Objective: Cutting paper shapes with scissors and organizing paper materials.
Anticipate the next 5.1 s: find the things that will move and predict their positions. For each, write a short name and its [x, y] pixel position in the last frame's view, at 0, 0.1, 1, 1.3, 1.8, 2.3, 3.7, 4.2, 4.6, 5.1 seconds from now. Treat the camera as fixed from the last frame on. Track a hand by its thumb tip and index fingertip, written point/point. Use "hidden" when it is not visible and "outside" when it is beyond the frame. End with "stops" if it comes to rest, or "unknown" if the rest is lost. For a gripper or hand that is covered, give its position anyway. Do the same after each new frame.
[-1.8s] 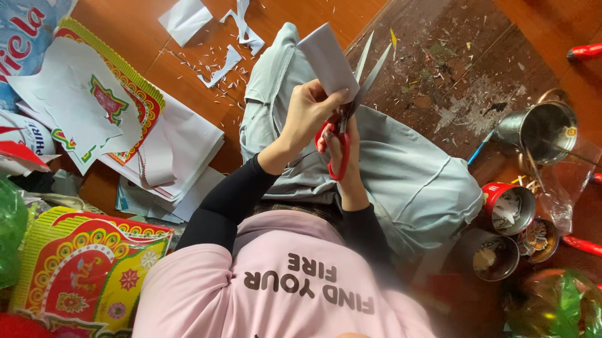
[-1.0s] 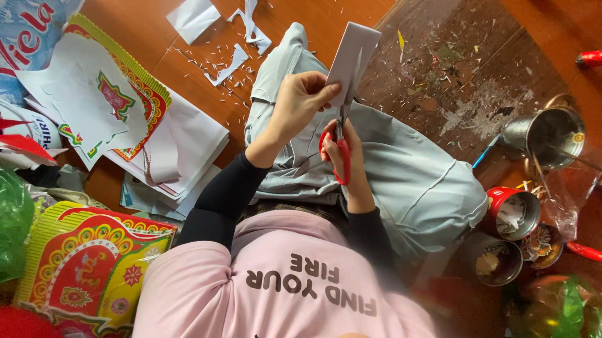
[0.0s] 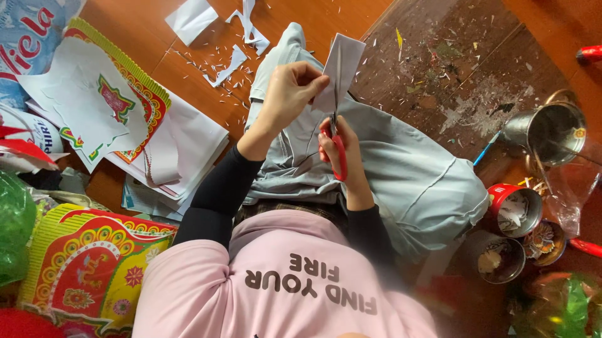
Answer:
red-handled scissors: [334, 122] [333, 123] [333, 126] [332, 128] [326, 121] [331, 126] [238, 108] [258, 91] [313, 85] [302, 112]
folded white paper: [340, 69] [343, 75] [337, 88] [337, 89] [336, 83] [339, 96] [186, 106] [213, 97] [288, 100] [285, 82]
left hand: [327, 82]/[325, 87] [331, 85]/[330, 89] [335, 84]/[335, 87] [329, 80]/[333, 86] [326, 73]/[317, 82] [331, 88]/[324, 95] [194, 81]/[198, 77] [222, 78]/[224, 81] [290, 94]/[289, 96] [286, 71]/[284, 74]
right hand: [319, 136]/[322, 131] [320, 132]/[320, 125] [318, 133]/[319, 124] [320, 134]/[319, 131] [316, 134]/[312, 131] [321, 139]/[321, 130] [234, 121]/[231, 115] [246, 106]/[239, 92] [293, 104]/[305, 84] [289, 126]/[289, 112]

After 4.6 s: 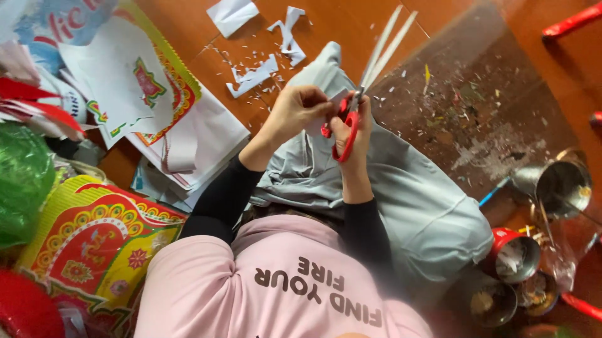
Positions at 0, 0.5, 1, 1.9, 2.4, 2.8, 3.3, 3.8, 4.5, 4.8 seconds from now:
red-handled scissors: [356, 101] [339, 124] [339, 130] [340, 128] [301, 122] [316, 118] [321, 119] [326, 121] [325, 119] [317, 119]
folded white paper: [327, 111] [331, 94] [331, 101] [332, 100] [278, 68] [305, 82] [316, 82] [321, 86] [318, 84] [312, 78]
left hand: [331, 106]/[329, 108] [334, 84]/[331, 86] [335, 92]/[335, 94] [335, 93]/[334, 96] [276, 65]/[277, 66] [304, 78]/[305, 80] [315, 81]/[315, 82] [319, 86]/[317, 88] [316, 87]/[314, 89] [309, 80]/[309, 82]
right hand: [333, 116]/[348, 99] [325, 135]/[326, 122] [328, 137]/[330, 135] [329, 137]/[330, 134] [295, 136]/[295, 128] [306, 128]/[307, 122] [312, 129]/[313, 128] [315, 135]/[316, 126] [316, 131]/[317, 128] [308, 131]/[310, 122]

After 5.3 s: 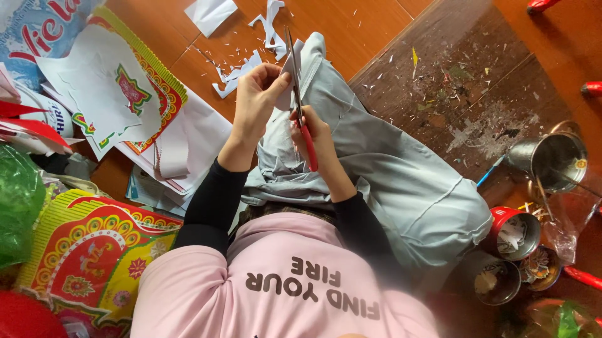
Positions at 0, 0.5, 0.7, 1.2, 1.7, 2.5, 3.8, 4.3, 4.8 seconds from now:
folded white paper: [290, 71] [294, 75] [297, 74] [289, 48] [298, 52] [308, 58] [296, 47] [303, 55] [288, 46]

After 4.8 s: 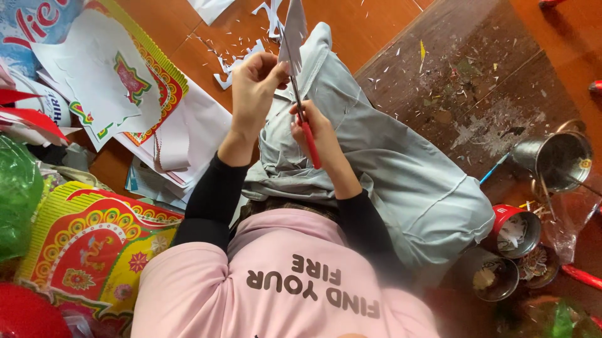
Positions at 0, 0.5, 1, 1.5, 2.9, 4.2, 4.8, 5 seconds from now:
red-handled scissors: [300, 109] [306, 108] [310, 112] [316, 116] [311, 117] [314, 115] [310, 104] [327, 70]
folded white paper: [293, 38] [300, 41] [305, 43] [300, 43] [301, 42] [311, 52] [258, 21] [275, 32]
left hand: [284, 62]/[285, 66] [293, 68]/[295, 71] [297, 68]/[296, 71] [293, 64]/[294, 66] [293, 65]/[293, 66] [300, 79]/[300, 81] [260, 50]/[260, 51] [277, 64]/[278, 64]
right hand: [292, 122]/[293, 112] [299, 119]/[301, 114] [297, 125]/[300, 119] [304, 127]/[305, 116] [305, 128]/[305, 117] [303, 127]/[305, 120] [296, 119]/[296, 109] [301, 86]/[312, 67]

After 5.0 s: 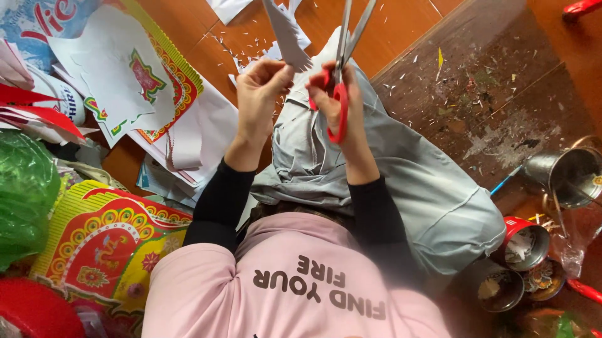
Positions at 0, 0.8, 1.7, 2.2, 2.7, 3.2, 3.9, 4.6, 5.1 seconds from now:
red-handled scissors: [338, 75] [303, 98] [310, 106] [310, 106] [314, 106] [312, 110] [410, 147] [491, 218] [491, 218]
folded white paper: [288, 36] [252, 36] [291, 57] [295, 51] [314, 70] [310, 79] [235, 32] [385, 115] [376, 157]
left hand: [288, 68]/[289, 68] [248, 38]/[247, 36] [285, 58]/[288, 52] [271, 39]/[267, 43] [293, 67]/[294, 67] [290, 65]/[289, 70] [213, 28]/[207, 23] [395, 101]/[393, 100] [390, 150]/[389, 152]
right hand: [311, 90]/[323, 71] [296, 109]/[293, 93] [299, 118]/[296, 102] [302, 120]/[302, 107] [303, 113]/[305, 106] [304, 123]/[303, 110] [372, 151]/[383, 131] [549, 203]/[585, 200] [522, 235]/[532, 229]

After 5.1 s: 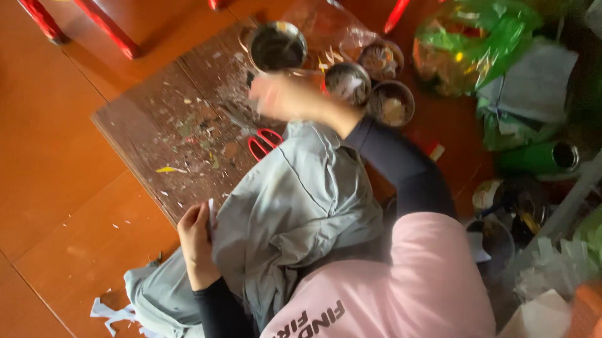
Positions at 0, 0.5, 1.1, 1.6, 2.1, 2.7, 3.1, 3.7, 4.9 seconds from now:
folded white paper: [211, 216] [238, 189] hidden hidden hidden hidden hidden hidden hidden
white fringed paper cutout: hidden [338, 144] [338, 144] [329, 138] [339, 131] [324, 93] hidden hidden hidden
red and yellow paper bundle: [432, 150] [432, 150] [432, 150] [432, 150] [432, 150] [432, 150] [432, 150] [459, 165] [494, 160]
left hand: [203, 205]/[209, 203] [210, 224]/[216, 222] [206, 211]/[209, 209] [194, 213]/[198, 211] [194, 218]/[198, 216] [193, 218]/[196, 215] [199, 219]/[202, 216] [196, 222]/[199, 221] [196, 216]/[200, 213]
right hand: [261, 103]/[253, 97] [268, 185]/[269, 186] [362, 123]/[367, 116] [344, 142]/[340, 128] [350, 139]/[351, 140] [330, 94]/[338, 88] [376, 152]/[378, 146] [383, 184]/[410, 178] [399, 172]/[402, 164]

